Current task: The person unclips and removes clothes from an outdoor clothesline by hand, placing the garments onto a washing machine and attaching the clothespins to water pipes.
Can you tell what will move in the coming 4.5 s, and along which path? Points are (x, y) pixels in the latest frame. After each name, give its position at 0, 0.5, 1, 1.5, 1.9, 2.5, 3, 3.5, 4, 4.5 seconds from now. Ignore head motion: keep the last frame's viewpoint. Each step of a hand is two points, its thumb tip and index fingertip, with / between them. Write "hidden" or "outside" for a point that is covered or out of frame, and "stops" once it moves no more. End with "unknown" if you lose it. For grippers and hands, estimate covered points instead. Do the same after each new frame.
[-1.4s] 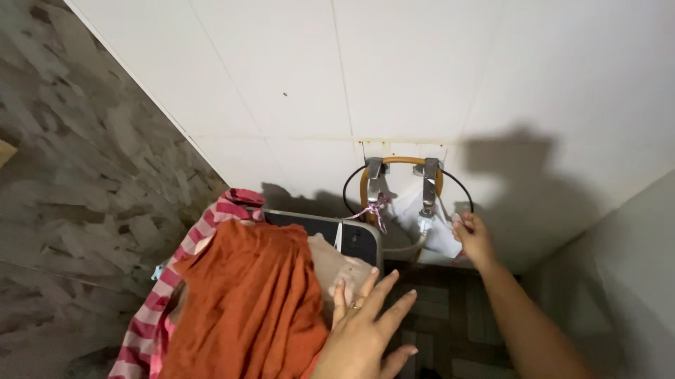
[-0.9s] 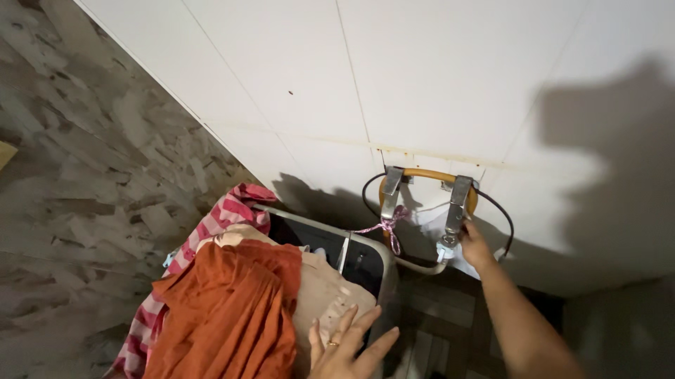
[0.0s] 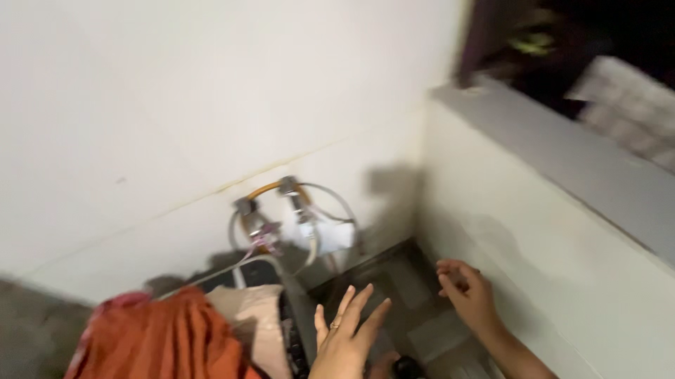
left hand: (390, 362)/(385, 308) outside outside unknown
right hand: (443, 274)/(441, 261) outside unknown

